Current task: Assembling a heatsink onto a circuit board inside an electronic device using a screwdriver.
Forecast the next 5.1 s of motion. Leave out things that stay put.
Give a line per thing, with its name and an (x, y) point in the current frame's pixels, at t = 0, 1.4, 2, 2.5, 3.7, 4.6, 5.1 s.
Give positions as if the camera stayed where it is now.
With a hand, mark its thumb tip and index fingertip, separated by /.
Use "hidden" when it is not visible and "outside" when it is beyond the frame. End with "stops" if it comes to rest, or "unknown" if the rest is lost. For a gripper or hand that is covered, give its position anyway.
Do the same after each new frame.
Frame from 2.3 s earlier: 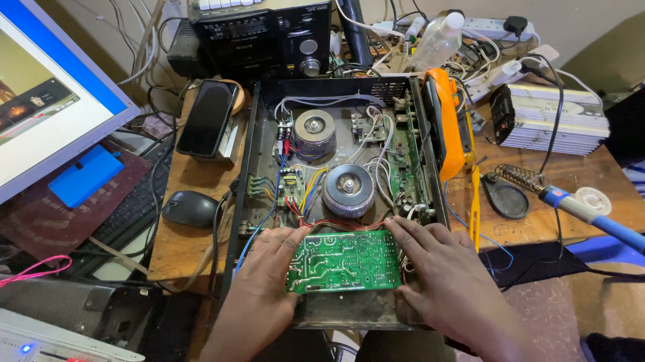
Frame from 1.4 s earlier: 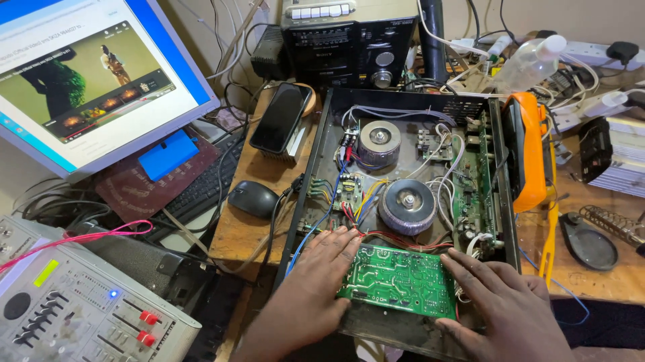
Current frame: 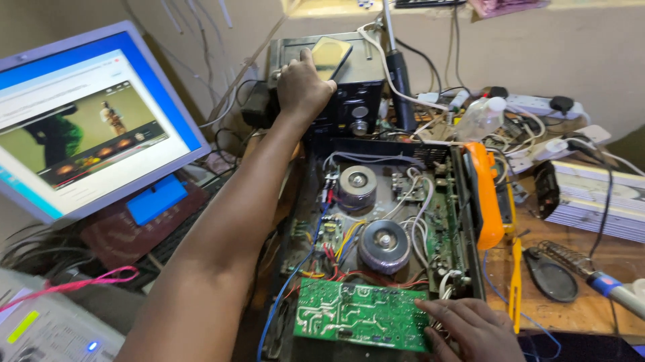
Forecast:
round orange-lidded tin: hidden (284, 145) (237, 209) (260, 211) (255, 217) stops
finned aluminium heatsink: (275, 186) (275, 186) (275, 186) (275, 186) (321, 212) hidden hidden
left hand: (328, 85)/(308, 61) (284, 149)/(278, 141) (227, 203)/(217, 188) (249, 201)/(245, 207) (303, 258)/(304, 219) (283, 290)/(292, 269) (296, 298)/(315, 286)
right hand: (428, 326)/(420, 300) (428, 328)/(418, 303) (428, 325)/(417, 301) (428, 326)/(416, 303) (451, 318)/(443, 291) unknown

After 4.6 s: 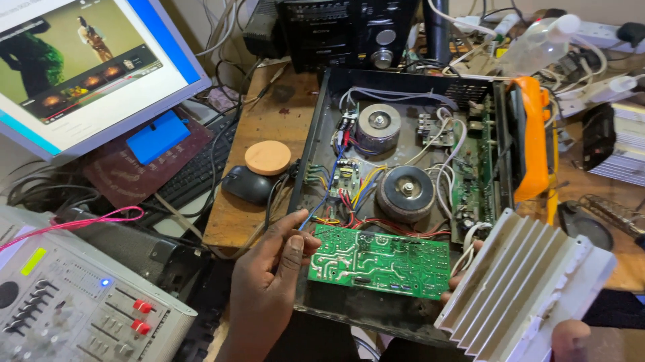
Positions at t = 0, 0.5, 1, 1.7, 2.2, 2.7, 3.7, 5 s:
finned aluminium heatsink: hidden hidden hidden (413, 312) (387, 253) (389, 251) (388, 240) (401, 245)
green circuit board: (379, 261) (379, 263) (372, 266) (364, 258) (327, 259) (330, 258) (333, 256) (387, 279)
left hand: (300, 240)/(309, 217) (311, 246)/(332, 234) (306, 234)/(320, 230) (318, 255)/(337, 252) (303, 258)/(318, 243) (312, 257)/(323, 237) (317, 270)/(324, 256) (341, 286)/(360, 218)

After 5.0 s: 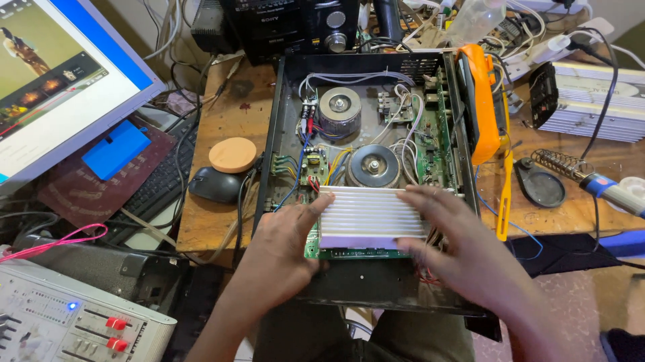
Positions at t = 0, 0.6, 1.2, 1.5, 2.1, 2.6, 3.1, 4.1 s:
finned aluminium heatsink: (371, 217) (373, 193) (372, 177) (369, 179) (370, 183) (368, 184) (370, 181) (372, 185)
green circuit board: (363, 252) (367, 221) (370, 202) (368, 206) (362, 212) (361, 212) (362, 207) (365, 215)
left hand: (321, 267)/(330, 198) (334, 227)/(322, 161) (336, 213)/(321, 162) (338, 216)/(321, 166) (336, 221)/(318, 154) (334, 219)/(318, 154) (340, 217)/(315, 156) (338, 225)/(319, 155)
right hand: (403, 242)/(398, 194) (403, 237)/(395, 174) (409, 214)/(403, 139) (394, 218)/(395, 148) (387, 190)/(388, 164) (390, 188)/(386, 161) (392, 180)/(389, 163) (396, 188)/(391, 166)

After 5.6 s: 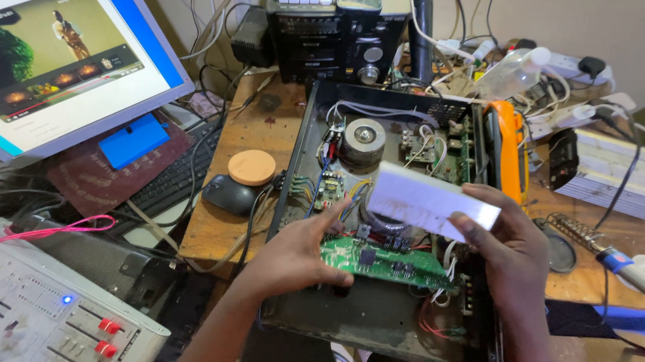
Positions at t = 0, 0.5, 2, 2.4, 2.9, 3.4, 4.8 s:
finned aluminium heatsink: (431, 203) (441, 227) (506, 262) (394, 266) (380, 260) (372, 251) (382, 219)
green circuit board: (384, 263) (393, 289) (375, 284) (333, 278) (326, 279) (346, 290) (373, 247)
left hand: (350, 280)/(350, 197) (380, 259)/(365, 183) (343, 286)/(347, 262) (325, 311)/(323, 248) (327, 305)/(325, 252) (333, 300)/(325, 244) (329, 249)/(326, 225)
right hand: (458, 219)/(465, 195) (490, 257)/(489, 230) (532, 302)/(500, 284) (392, 321)/(392, 240) (382, 310)/(380, 242) (379, 291)/(368, 237) (411, 222)/(399, 198)

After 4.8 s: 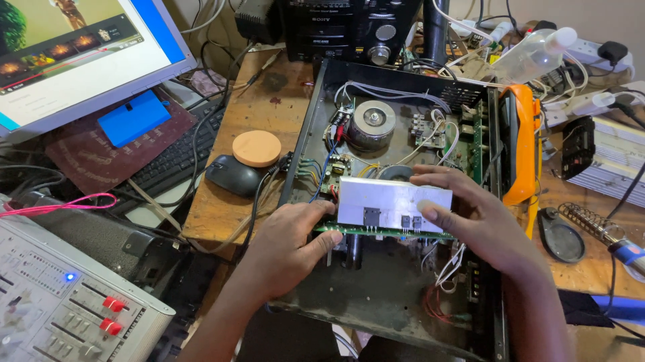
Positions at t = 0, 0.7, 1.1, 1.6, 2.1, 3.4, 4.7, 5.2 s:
finned aluminium heatsink: (393, 204) (392, 206) (389, 210) (390, 214) (389, 219) (389, 214) (412, 245) (412, 246)
green circuit board: (383, 232) (390, 237) (390, 240) (390, 244) (385, 248) (387, 245) (392, 265) (392, 268)
left hand: (338, 234)/(333, 209) (336, 230)/(333, 202) (334, 222)/(338, 205) (333, 226)/(336, 205) (335, 240)/(335, 215) (332, 223)/(335, 209) (380, 205)/(375, 201) (381, 201)/(373, 198)
right hand: (424, 208)/(411, 183) (421, 206)/(418, 189) (420, 216)/(416, 197) (418, 221)/(412, 198) (415, 230)/(411, 206) (428, 209)/(416, 201) (409, 253)/(417, 251) (410, 250)/(406, 238)

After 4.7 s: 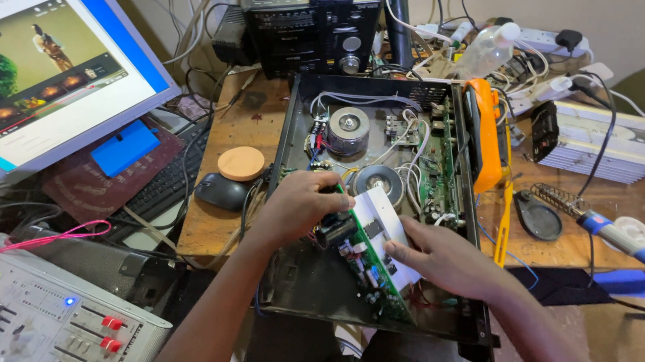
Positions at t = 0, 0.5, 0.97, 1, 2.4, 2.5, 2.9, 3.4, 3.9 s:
green circuit board: (369, 257) (369, 260) (366, 267) (368, 266) stops
orange multimeter: (484, 134) (484, 134) (484, 134) (484, 134) (554, 107) (563, 80) (514, 74) stops
left hand: (350, 201)/(348, 199) (349, 197)/(345, 196) (342, 204)/(346, 204) (344, 204)/(349, 201) (360, 216)/(370, 201) stops
right hand: (384, 243)/(394, 242) (384, 241)/(382, 231) (385, 247)/(394, 242) (388, 250)/(397, 243) (589, 140)/(581, 153) (585, 112)/(571, 114) (517, 90)/(521, 91) (506, 188)/(490, 182) (492, 191)/(487, 180)

